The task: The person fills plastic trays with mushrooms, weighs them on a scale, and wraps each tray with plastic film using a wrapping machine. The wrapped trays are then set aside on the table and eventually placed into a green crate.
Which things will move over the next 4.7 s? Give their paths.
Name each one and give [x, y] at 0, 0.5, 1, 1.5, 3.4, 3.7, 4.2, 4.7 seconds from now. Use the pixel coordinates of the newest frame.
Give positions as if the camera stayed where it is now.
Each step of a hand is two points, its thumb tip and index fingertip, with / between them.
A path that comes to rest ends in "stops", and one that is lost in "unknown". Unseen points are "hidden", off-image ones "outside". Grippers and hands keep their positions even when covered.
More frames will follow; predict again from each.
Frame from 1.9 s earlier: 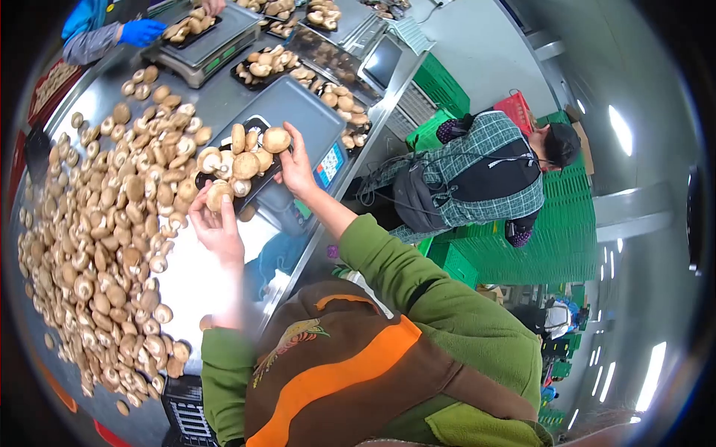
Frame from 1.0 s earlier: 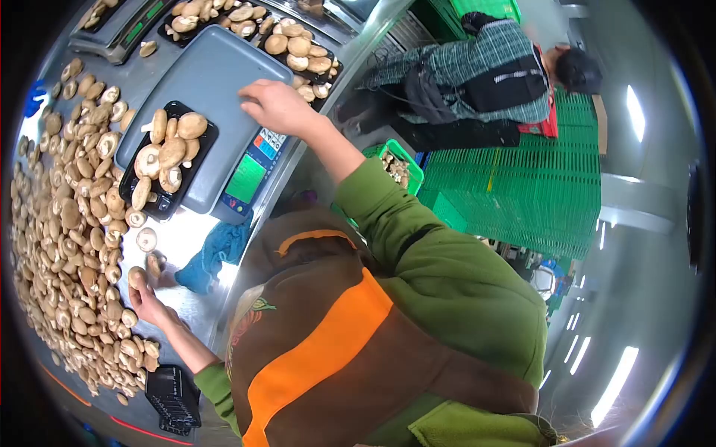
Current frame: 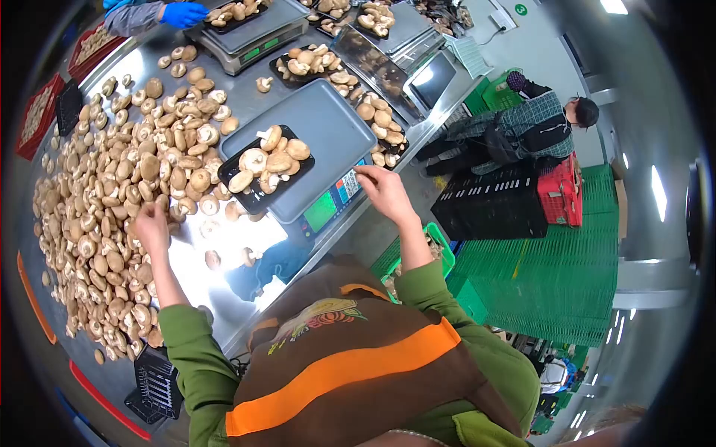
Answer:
small brown mushroom: hidden hidden [164, 227] [228, 176] hidden hidden hidden hidden
black tray of mushrooms: hidden hidden hidden hidden [389, 19] [389, 19] [375, 20] [412, 19]
left hand: [157, 204]/[157, 210] [217, 227]/[203, 224] [170, 232]/[160, 228] [228, 183]/[216, 172] unknown
right hand: [361, 178]/[359, 170] [349, 184]/[347, 176] [348, 192]/[346, 183] [335, 181]/[331, 172] unknown

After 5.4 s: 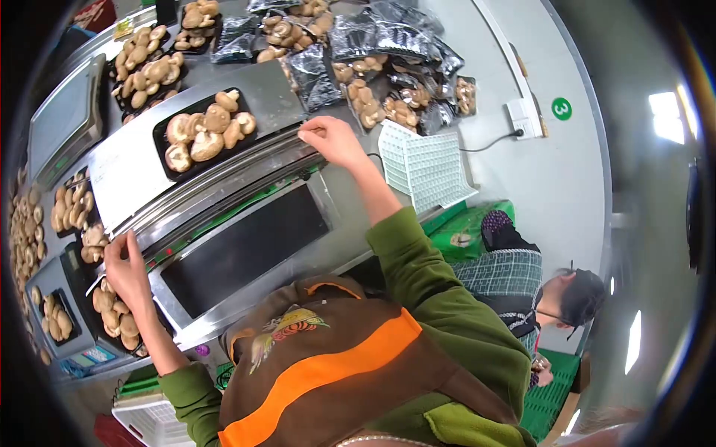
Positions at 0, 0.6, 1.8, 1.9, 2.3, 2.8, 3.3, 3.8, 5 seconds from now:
black tray of mushrooms: [206, 133] [206, 133] [206, 133] [206, 133] [206, 133] [206, 133] [223, 162] [216, 159] [314, 335]
clear plastic film: [218, 184] [234, 204] [234, 204] [234, 204] [238, 214] [243, 230] [220, 151] [216, 163] hidden
left hand: [128, 231]/[124, 234] [122, 190]/[120, 187] [121, 230]/[127, 229] [124, 231]/[128, 231] [137, 246]/[129, 249] [149, 251]/[152, 275] [172, 139]/[175, 130] [150, 175]/[164, 189] [284, 302]/[296, 301]
right hand: [301, 133]/[307, 126] [237, 117]/[247, 104] [343, 173]/[342, 181] [339, 170]/[343, 182] [335, 183]/[345, 177] [333, 190]/[346, 207] [261, 94]/[251, 110] [290, 125]/[282, 138] [315, 330]/[299, 320]

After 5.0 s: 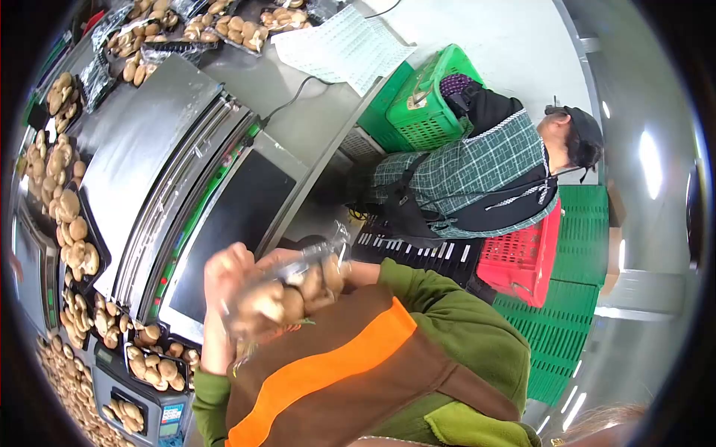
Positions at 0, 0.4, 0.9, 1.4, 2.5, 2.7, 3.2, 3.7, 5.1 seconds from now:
black tray of mushrooms: [286, 293] [259, 268] [299, 56] [268, 1] [280, 12] stops
black tray of mushrooms: [76, 235] [76, 235] [76, 235] [76, 235] [76, 235] [76, 235] [76, 235] [130, 171] [262, 236]
clear plastic film: hidden hidden hidden [155, 204] [155, 204] [161, 214] [79, 174] [124, 171] hidden
left hand: [224, 283]/[237, 274] [215, 256]/[249, 245] [182, 216]/[192, 203] [76, 257]/[55, 272] [106, 284]/[109, 295] [128, 270]/[128, 286] [36, 307]/[37, 292] [113, 211]/[84, 196] [190, 260]/[191, 274]
right hand: [273, 293]/[258, 288] [285, 230]/[274, 203] [322, 53]/[300, 57] [239, 5]/outside [202, 113]/[212, 108] [190, 155]/[206, 152] [158, 17]/[147, 37] [110, 102]/[128, 114] [315, 185]/[319, 192]

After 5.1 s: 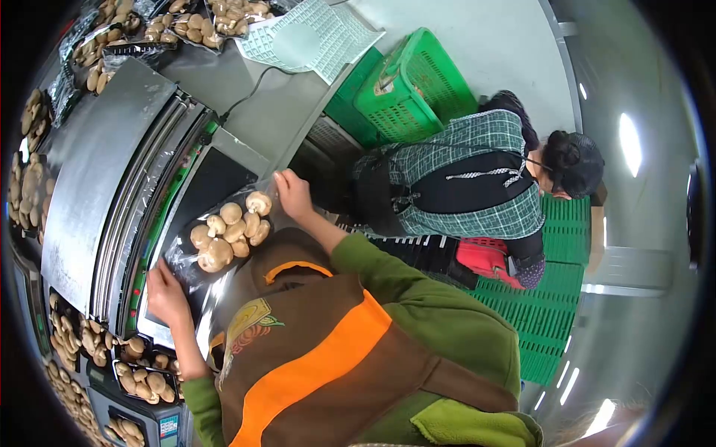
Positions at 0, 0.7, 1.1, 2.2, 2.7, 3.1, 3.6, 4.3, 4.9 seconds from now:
black tray of mushrooms: [229, 231] [251, 300] [260, 270] hidden outside stops
black tray of mushrooms: [31, 192] [31, 192] [31, 192] [30, 186] [86, 188] [87, 190] [87, 190] [85, 190] [185, 244]
clear plastic film: hidden hidden hidden [126, 228] [126, 228] [125, 220] [67, 176] [83, 193] hidden
left hand: [159, 260]/[162, 275] [196, 338]/[226, 219] [202, 284]/[223, 272] unknown
right hand: [277, 173]/[282, 181] [238, 270]/[217, 294] [225, 208]/[195, 191] [30, 149]/[32, 154] [99, 137]/[112, 135] [142, 153]/[159, 144] [63, 101]/[67, 115] [101, 114]/[109, 129] [217, 187]/[228, 194]

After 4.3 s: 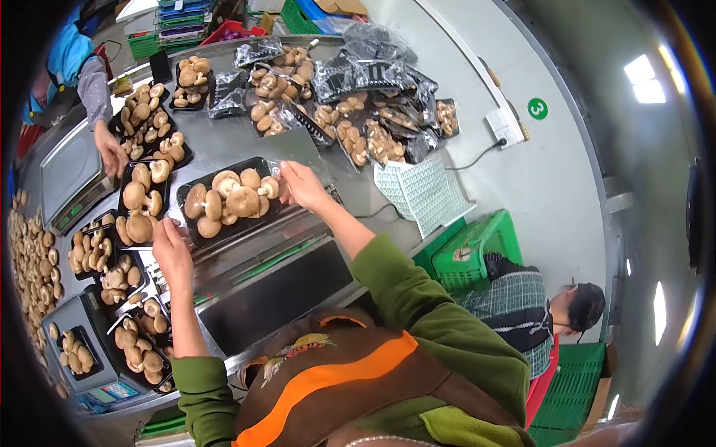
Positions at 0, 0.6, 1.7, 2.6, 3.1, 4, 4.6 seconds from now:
black tray of mushrooms: [229, 200] [277, 298] [283, 350] [411, 189] stops
black tray of mushrooms: [143, 201] [143, 201] [143, 201] [153, 193] [224, 198] [224, 198] [223, 204]
clear plastic film: [229, 202] hidden hidden hidden [252, 242] [211, 176] [224, 206]
left hand: [170, 219]/[180, 229] [222, 302]/[226, 309] [316, 335]/[323, 342] [171, 211]/[123, 193] [201, 228]/[168, 195] [150, 169]/[160, 163] [175, 220]/[179, 234]
right hand: [282, 164]/[278, 178] [337, 280]/[339, 289] [371, 351]/[360, 322] [139, 184]/[140, 168] [288, 170]/[299, 153] [244, 106]/[234, 120] [269, 163]/[265, 179]

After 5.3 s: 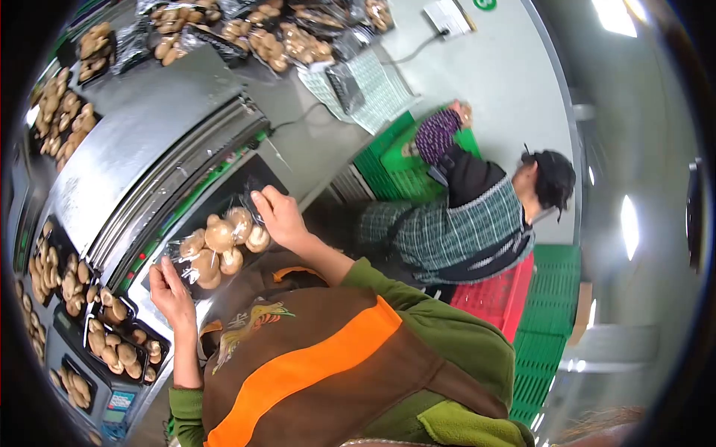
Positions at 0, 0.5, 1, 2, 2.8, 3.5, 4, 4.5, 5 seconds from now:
black tray of mushrooms: [220, 244] [245, 238] [291, 307] [318, 138] stops
black tray of mushrooms: [121, 136] [121, 136] [121, 136] [121, 136] [121, 136] [121, 136] [120, 138] [123, 138] [179, 211]
clear plastic film: hidden hidden hidden [166, 181] [166, 181] [147, 173] [136, 143] [141, 144] [187, 214]
left hand: [163, 260]/[170, 277] [200, 223]/[202, 219] [291, 271]/[306, 299] [74, 208]/[32, 226] [109, 179]/[69, 148] [59, 244]/[67, 262] [89, 149]/[89, 145] [82, 171]/[92, 180] [126, 248]/[139, 262]
right hand: [258, 196]/[265, 203] [291, 207]/[282, 215] [324, 243]/[304, 228] [152, 83]/[152, 72] [146, 101]/[155, 74] [219, 63]/[232, 72] [149, 71]/[153, 90] [177, 85]/[181, 93] [244, 155]/[246, 171]

